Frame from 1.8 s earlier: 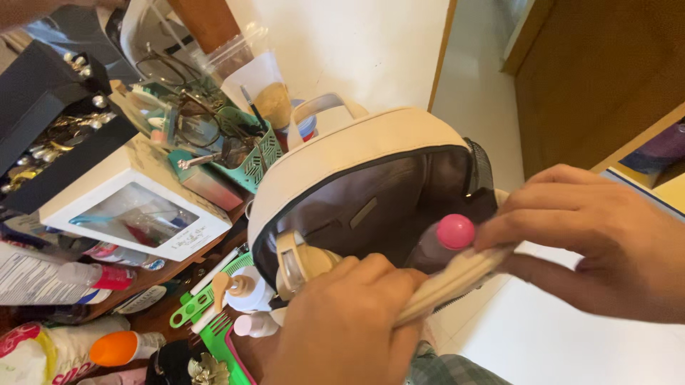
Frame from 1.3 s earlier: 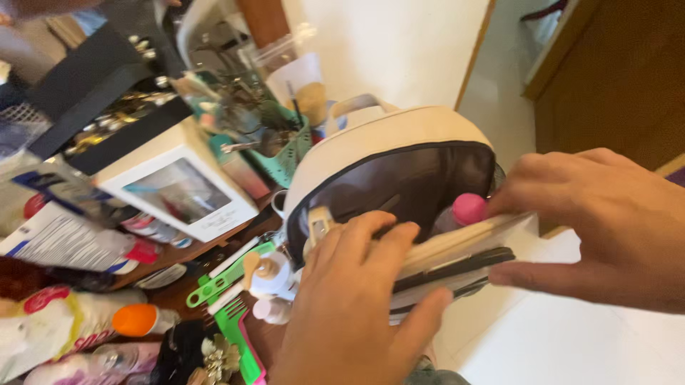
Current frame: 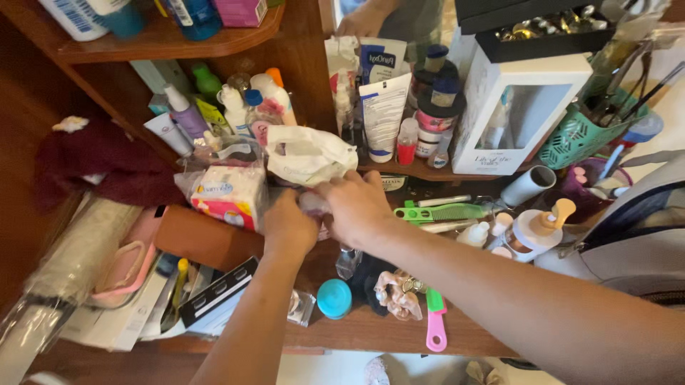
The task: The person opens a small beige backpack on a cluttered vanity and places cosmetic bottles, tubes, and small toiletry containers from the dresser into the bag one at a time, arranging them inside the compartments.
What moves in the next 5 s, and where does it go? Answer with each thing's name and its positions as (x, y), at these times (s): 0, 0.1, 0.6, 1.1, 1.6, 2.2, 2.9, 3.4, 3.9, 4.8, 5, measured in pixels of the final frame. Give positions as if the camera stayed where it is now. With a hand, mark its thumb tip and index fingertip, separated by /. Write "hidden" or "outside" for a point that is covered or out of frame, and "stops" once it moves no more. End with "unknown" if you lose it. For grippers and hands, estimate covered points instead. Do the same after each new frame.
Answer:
beige backpack: (632, 241) (632, 241) (632, 241) (632, 241) outside outside outside outside outside outside outside
pink and white powder bottle: (312, 205) (310, 206) (306, 188) outside outside outside outside outside outside stops
left hand: (316, 213)/(298, 197) (315, 215)/(299, 199) (309, 199)/(289, 172) outside outside outside outside outside outside outside outside
right hand: (339, 225)/(322, 193) (334, 228)/(320, 197) (325, 201)/(315, 170) outside outside outside outside outside outside outside outside

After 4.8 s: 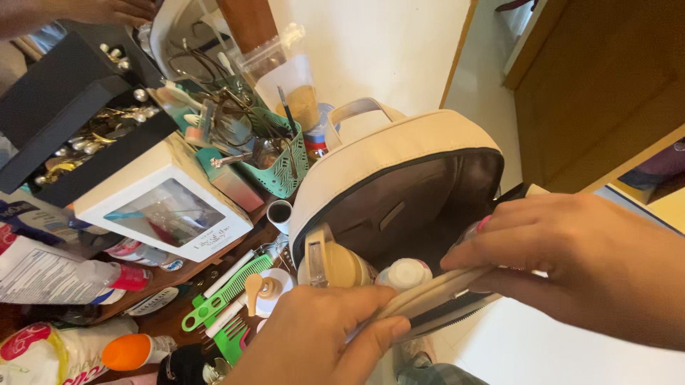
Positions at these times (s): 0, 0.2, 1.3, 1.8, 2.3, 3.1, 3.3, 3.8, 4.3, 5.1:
beige backpack: (401, 219) (400, 217) (385, 218) (385, 218) (385, 218) (385, 218) (385, 218) (442, 234) (435, 215) (434, 220)
orange-capped bottle: (137, 352) (137, 352) (137, 352) (137, 352) (142, 333) (107, 286) (184, 229) (358, 185) (342, 193) (337, 202)
left hand: (396, 335)/(398, 309) (397, 331)/(397, 300) (357, 361)/(311, 258) outside outside outside (110, 349)/outside (401, 210)/(351, 145) (378, 213)/(326, 159) (381, 214)/(339, 160)
right hand: (481, 283)/(454, 259) (495, 276)/(465, 247) (397, 268)/(385, 160) outside (123, 367)/(85, 330) (8, 384)/(13, 306) (63, 353)/(79, 242) (414, 238)/(406, 224) (380, 243)/(376, 231) (433, 205)/(433, 195)

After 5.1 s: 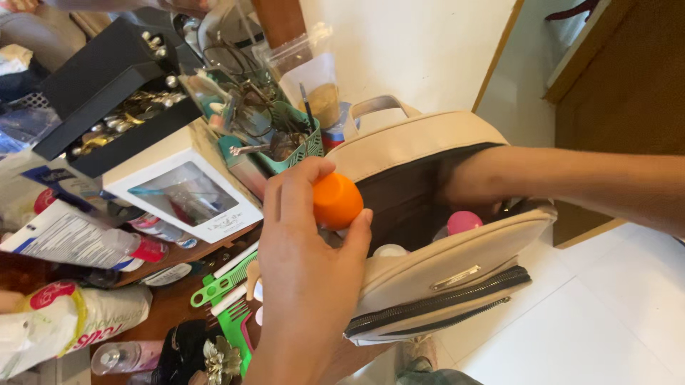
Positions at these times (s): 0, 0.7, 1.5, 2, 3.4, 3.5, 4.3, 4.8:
beige backpack: (433, 230) (433, 230) (423, 230) (418, 231) (373, 242) stops
orange-capped bottle: (337, 203) (357, 200) hidden hidden hidden hidden hidden hidden
beige makeup stick: hidden hidden hidden hidden hidden hidden (245, 289) (198, 317)
left hand: (363, 217)/(324, 163) (391, 206)/(350, 158) (400, 224)/(380, 208) (372, 240)/(368, 236) outside outside (218, 312)/(223, 304) (182, 351)/(185, 337)
right hand: (428, 214)/(434, 205) (427, 217)/(431, 218) (446, 223)/(429, 217) (446, 237)/(411, 204) outside (112, 384)/(111, 371) outside/(220, 365) (212, 322)/(214, 334)

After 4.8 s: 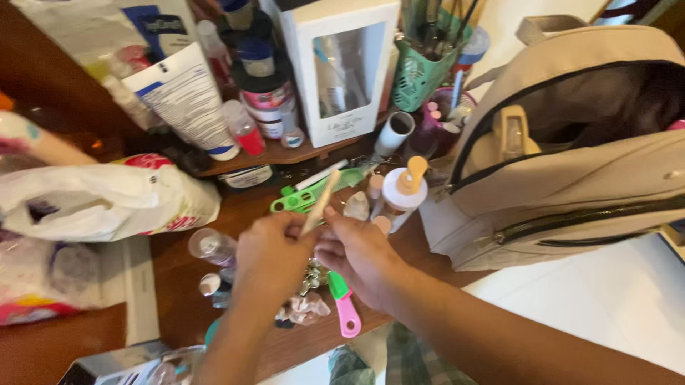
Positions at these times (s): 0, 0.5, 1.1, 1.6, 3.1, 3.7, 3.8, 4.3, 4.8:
beige backpack: (562, 155) (562, 155) (562, 155) (562, 155) (577, 175) (568, 171) (564, 171) (567, 172) (596, 167)
beige makeup stick: (320, 204) (327, 230) (331, 237) (330, 246) hidden hidden hidden hidden hidden
white makeup pen: (321, 174) (331, 166) (310, 202) (342, 204) hidden hidden hidden hidden hidden
left hand: (317, 229)/(310, 219) (312, 178)/(306, 178) (308, 219)/(300, 211) (317, 234)/(316, 226) (644, 120)/(640, 109) (607, 151)/(603, 137) (601, 156)/(593, 146) (604, 157)/(586, 146) (584, 147)/(583, 137)
right hand: (331, 214)/(325, 229) (324, 222)/(315, 223) (326, 229)/(320, 234) (328, 233)/(316, 237) (638, 142)/(614, 155) (618, 146)/(597, 147) (608, 143)/(600, 153) (640, 136)/(626, 140) outside/(649, 160)

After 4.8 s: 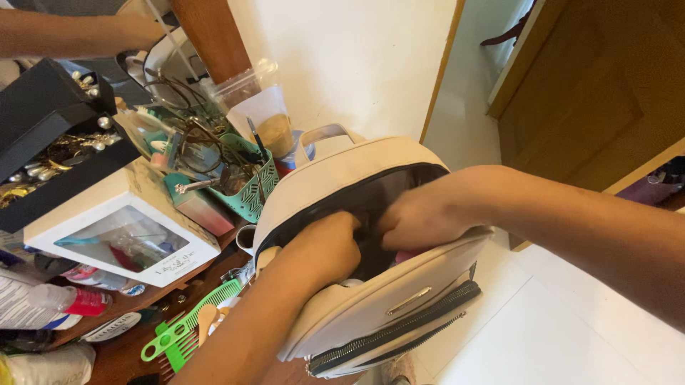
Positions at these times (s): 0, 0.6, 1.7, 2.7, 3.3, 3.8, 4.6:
beige backpack: (372, 255) (371, 256) (367, 250) (367, 250) (382, 245) (376, 241) (378, 246)
white makeup pen: hidden hidden hidden (235, 208) (395, 189) hidden hidden
left hand: (348, 244)/(360, 225) (372, 251)/(368, 234) (207, 353)/(196, 350) (221, 209)/(188, 167) (393, 197)/(399, 177) (389, 210)/(390, 205) (382, 209)/(395, 196)
right hand: (382, 247)/(387, 253) (385, 240)/(407, 251) outside (357, 220)/(365, 213) (417, 225)/(394, 240) (412, 235)/(408, 255) (418, 224)/(401, 236)

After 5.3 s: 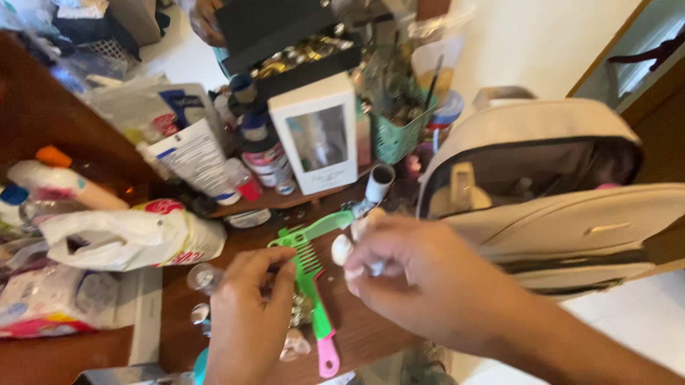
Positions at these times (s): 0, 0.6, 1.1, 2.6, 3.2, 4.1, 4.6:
beige backpack: (541, 198) (541, 198) (541, 198) (545, 210) (535, 210) (528, 212) (528, 212)
small cream dropper bottle: (341, 249) (327, 257) (326, 250) (563, 168) hidden hidden hidden
left hand: (291, 265)/(288, 250) (331, 253)/(328, 231) (326, 251)/(323, 234) (551, 176)/(542, 158) (516, 203)/(519, 200) (439, 116)/(449, 112) (305, 240)/(302, 227)
right hand: (353, 289)/(351, 276) (355, 280)/(368, 269) (330, 277)/(335, 260) (574, 200)/(543, 205) (569, 198)/(546, 206) (539, 155)/(521, 176) (327, 282)/(333, 268)

